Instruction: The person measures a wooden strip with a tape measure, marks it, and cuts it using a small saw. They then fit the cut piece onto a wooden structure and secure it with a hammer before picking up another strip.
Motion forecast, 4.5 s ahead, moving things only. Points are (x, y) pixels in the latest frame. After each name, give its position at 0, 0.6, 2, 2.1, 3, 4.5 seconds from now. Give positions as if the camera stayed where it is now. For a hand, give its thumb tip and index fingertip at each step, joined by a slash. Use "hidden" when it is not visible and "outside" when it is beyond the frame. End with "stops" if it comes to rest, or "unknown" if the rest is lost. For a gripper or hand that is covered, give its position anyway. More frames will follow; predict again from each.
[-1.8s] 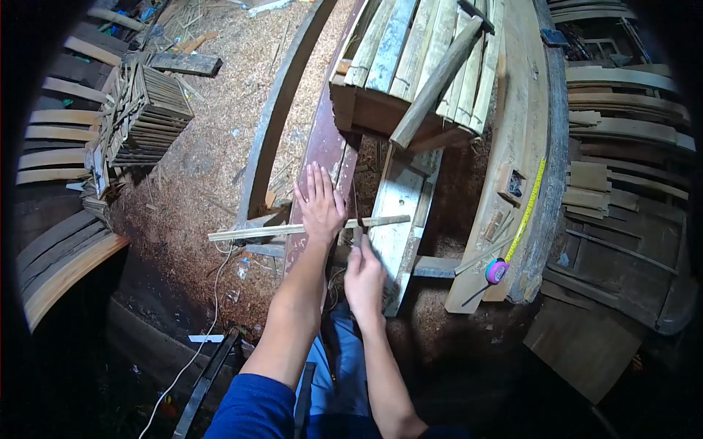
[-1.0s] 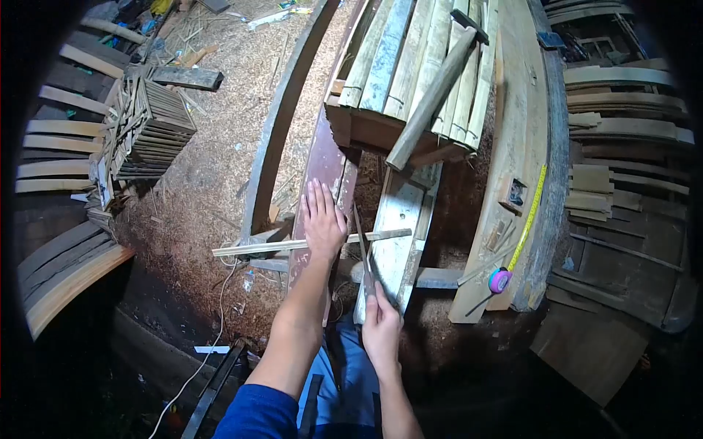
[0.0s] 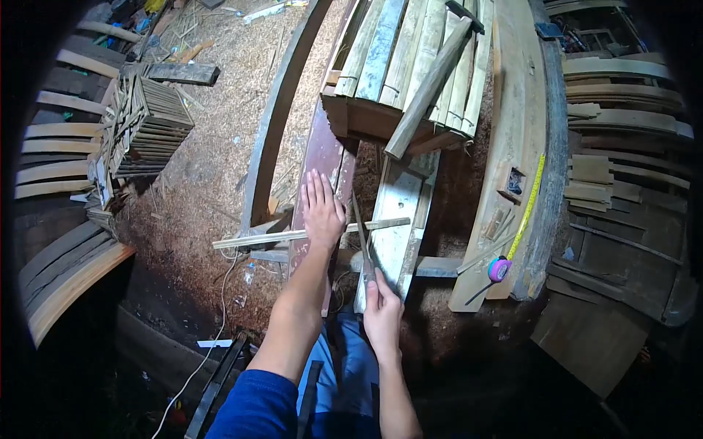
small hand saw with brown handle: (364, 244) (358, 228) (357, 221) (358, 225) (369, 258) (363, 235)
right hand: (372, 282)/(376, 267) (358, 257)/(364, 246) (359, 247)/(363, 236) (361, 245)/(367, 236) (379, 297)/(388, 280) (369, 254)/(374, 243)

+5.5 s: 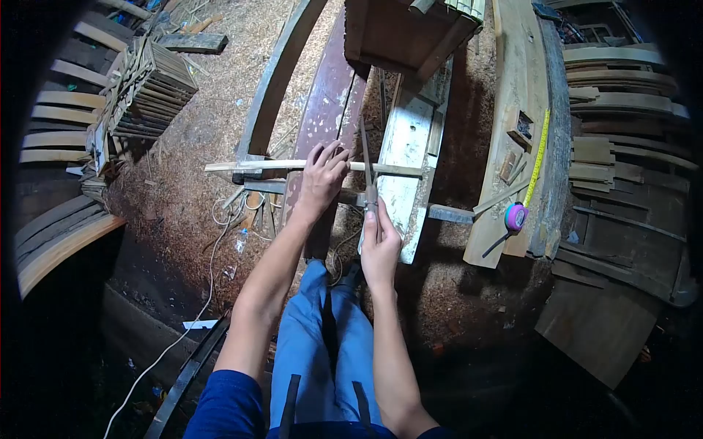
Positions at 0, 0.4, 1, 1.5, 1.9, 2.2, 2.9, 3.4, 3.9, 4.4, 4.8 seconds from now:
small hand saw with brown handle: (368, 173) (366, 176) (370, 187) (369, 183) (367, 181) (368, 178) (365, 163) (367, 174) (365, 157) (367, 177) (365, 161)
left hand: (347, 170)/(345, 163) (350, 124)/(337, 100) (350, 128)/(338, 105) (349, 126)/(339, 104) (349, 127)/(336, 105) (348, 126)/(337, 105) (348, 128)/(337, 105) (347, 128)/(337, 105) (346, 128)/(337, 104) (344, 129)/(334, 105) (342, 121)/(331, 98)
right hand: (371, 213)/(381, 198) (365, 220)/(374, 204) (369, 238)/(378, 225) (371, 232)/(380, 217) (369, 228)/(380, 214) (371, 224)/(380, 212) (368, 213)/(377, 198) (366, 220)/(376, 205) (366, 198)/(374, 187) (368, 228)/(376, 215) (364, 214)/(375, 200)

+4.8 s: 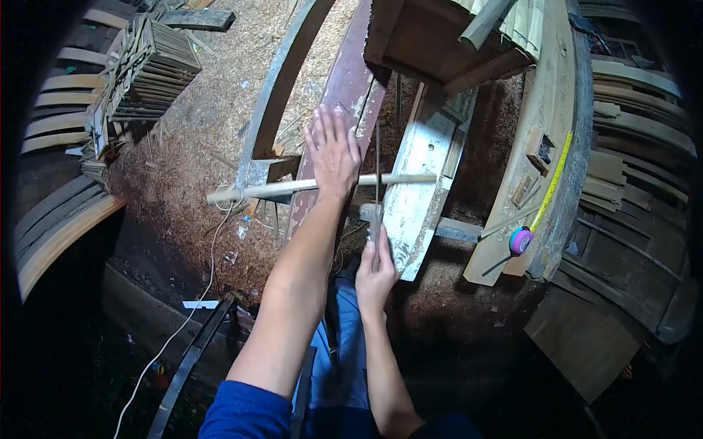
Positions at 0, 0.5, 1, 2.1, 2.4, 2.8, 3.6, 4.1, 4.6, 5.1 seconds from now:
small hand saw with brown handle: (378, 187) (381, 208) (383, 209) (381, 189) (388, 201) (385, 192) (443, 187) (445, 165) (436, 170) outside
thin pale wooden strip: (322, 184) (321, 184) (323, 183) (322, 183) (322, 182) (323, 182) (329, 184) (313, 190) (261, 232) (294, 412)
left hand: (356, 134)/(346, 107) (358, 138)/(345, 112) (357, 136)/(343, 110) (355, 144)/(349, 113) (353, 146)/(349, 113) (358, 148)/(351, 114) (358, 144)/(353, 113) (349, 207)/(365, 193) (280, 239)/(286, 217) (349, 393)/(377, 378)
right hand: (372, 245)/(385, 228) (381, 262)/(392, 246) (381, 268)/(391, 248) (380, 246)/(391, 230) (393, 240)/(398, 226) (383, 243)/(391, 231) (423, 228)/(435, 212) (418, 212)/(445, 189) (398, 230)/(420, 201) (440, 432)/(489, 417)

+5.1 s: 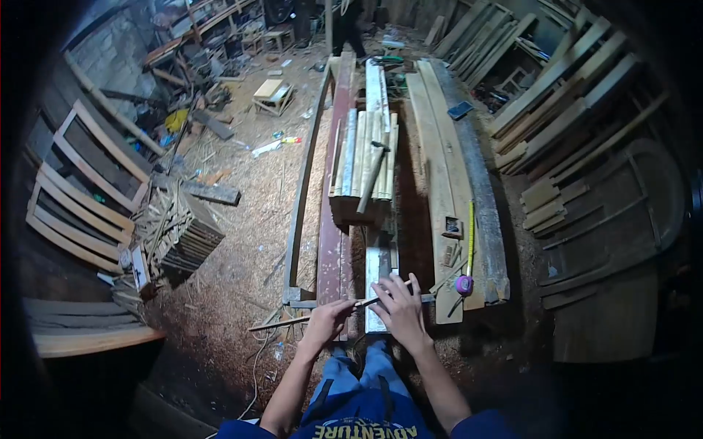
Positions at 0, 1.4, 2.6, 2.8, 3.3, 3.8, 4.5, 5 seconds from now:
thin pale wooden strip: (332, 311) (390, 274) (285, 301) (271, 292) (267, 252) (278, 256) (287, 223) (293, 212)
left hand: (349, 313)/(354, 302) (386, 291)/(390, 272) (323, 304)/(323, 295) (308, 304)/(310, 298) (277, 307)/(290, 303) (290, 304)/(289, 288) (300, 284)/(298, 262) (277, 253)/(286, 238)
right hand: (374, 306)/(375, 286) (416, 273)/(414, 254) (360, 285)/(364, 281) (347, 296)/(355, 294) (299, 324)/(306, 310) (299, 319)/(299, 305) (302, 300)/(312, 280) (280, 264)/(289, 260)

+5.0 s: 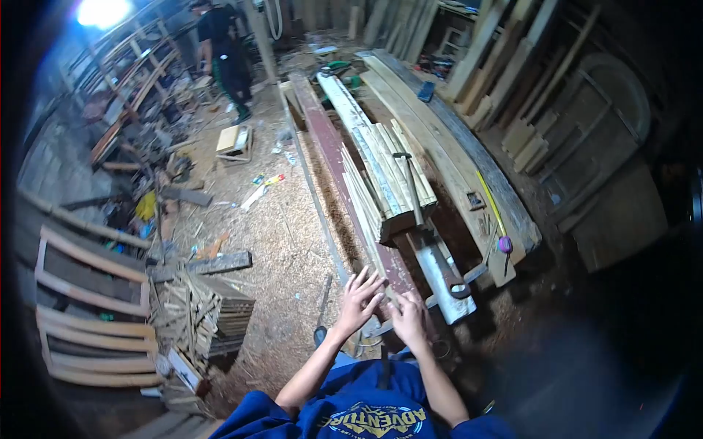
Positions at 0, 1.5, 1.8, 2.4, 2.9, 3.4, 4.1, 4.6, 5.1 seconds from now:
thin pale wooden strip: (377, 252) (361, 181) (364, 174) stops
left hand: (383, 297)/(383, 279) (324, 219)/(327, 212) (345, 213)/(348, 207) (374, 207)/(376, 190) (367, 207)/(377, 183) (370, 197)/(379, 185) (374, 193)/(377, 190) (380, 193)/(388, 182) (371, 211)/(383, 193)
right hand: (388, 305)/(392, 297) (379, 216)/(381, 208) (384, 210)/(385, 208) (384, 212)/(391, 216) (384, 211)/(392, 213) (384, 211)/(396, 208) stops

